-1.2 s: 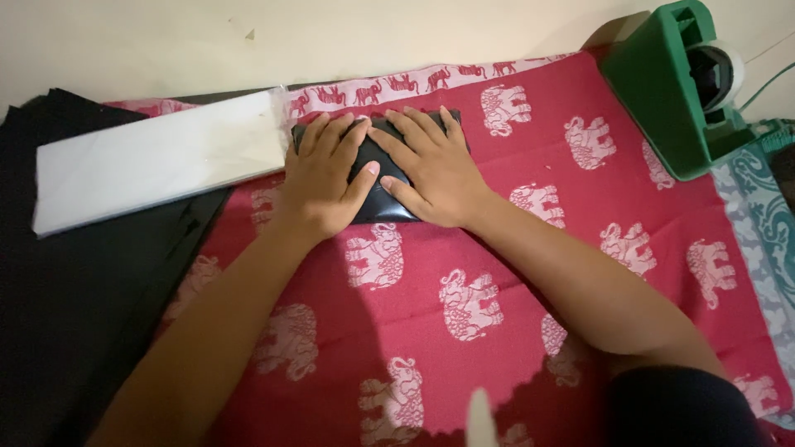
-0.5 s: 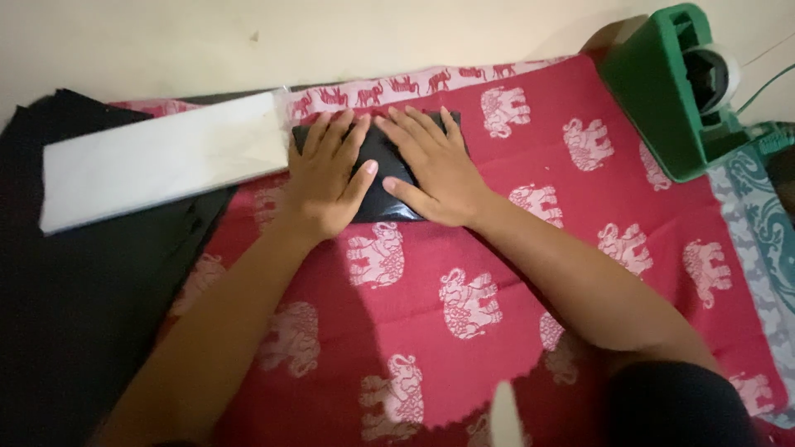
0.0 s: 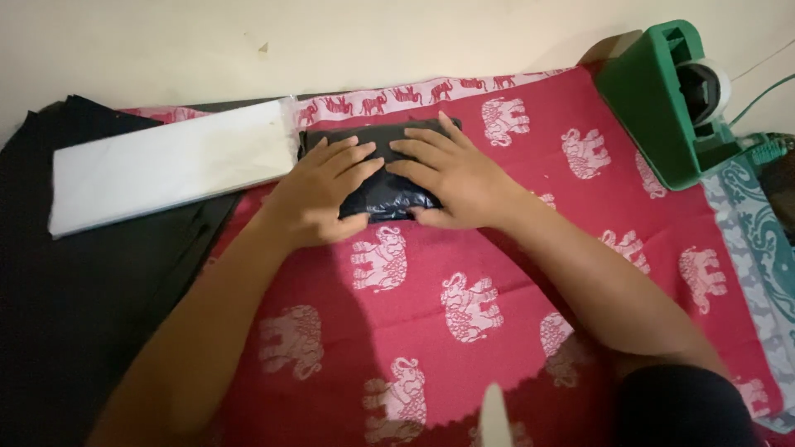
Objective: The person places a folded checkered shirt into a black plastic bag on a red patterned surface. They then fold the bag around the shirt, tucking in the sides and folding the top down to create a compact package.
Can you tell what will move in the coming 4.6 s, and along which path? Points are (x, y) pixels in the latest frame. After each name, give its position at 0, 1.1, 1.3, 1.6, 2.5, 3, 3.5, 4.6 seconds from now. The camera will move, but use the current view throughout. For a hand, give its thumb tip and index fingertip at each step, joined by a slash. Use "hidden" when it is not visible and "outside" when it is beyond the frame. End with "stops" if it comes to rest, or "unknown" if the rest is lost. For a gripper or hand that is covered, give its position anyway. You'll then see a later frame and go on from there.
black plastic-wrapped package: (383, 171) (384, 160) (383, 158) (385, 157) (382, 150) stops
left hand: (367, 213)/(385, 163) (341, 207)/(367, 176) (322, 203)/(365, 181) (319, 200)/(346, 185) (337, 196)/(324, 201) (333, 198)/(329, 195) (333, 200)/(327, 196) (348, 207)/(326, 201)
right hand: (413, 213)/(395, 171) (458, 175)/(455, 176) (458, 183)/(452, 175) (461, 195)/(455, 183) (451, 192)/(457, 189) (450, 187)/(460, 186) stops

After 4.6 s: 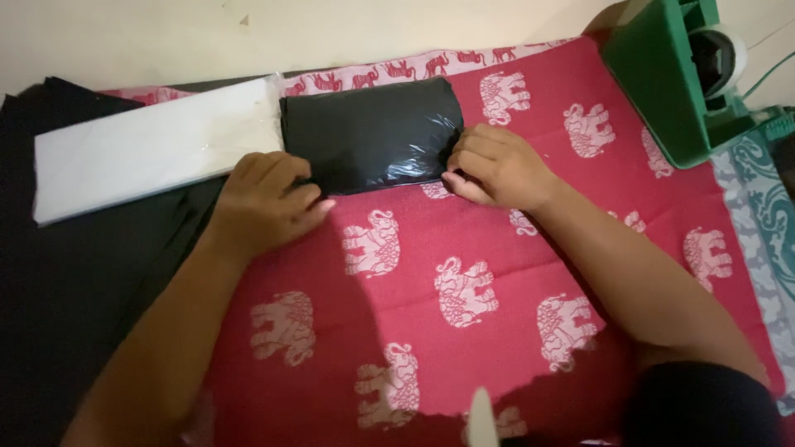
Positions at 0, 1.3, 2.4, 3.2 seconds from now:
left hand: (333, 199)/(311, 193) (379, 175)/(379, 143) (376, 176)/(377, 147) (373, 182)/(371, 153)
right hand: (443, 176)/(452, 168) (745, 65)/(757, 79) (780, 88)/(765, 100) (767, 118)/(767, 134)

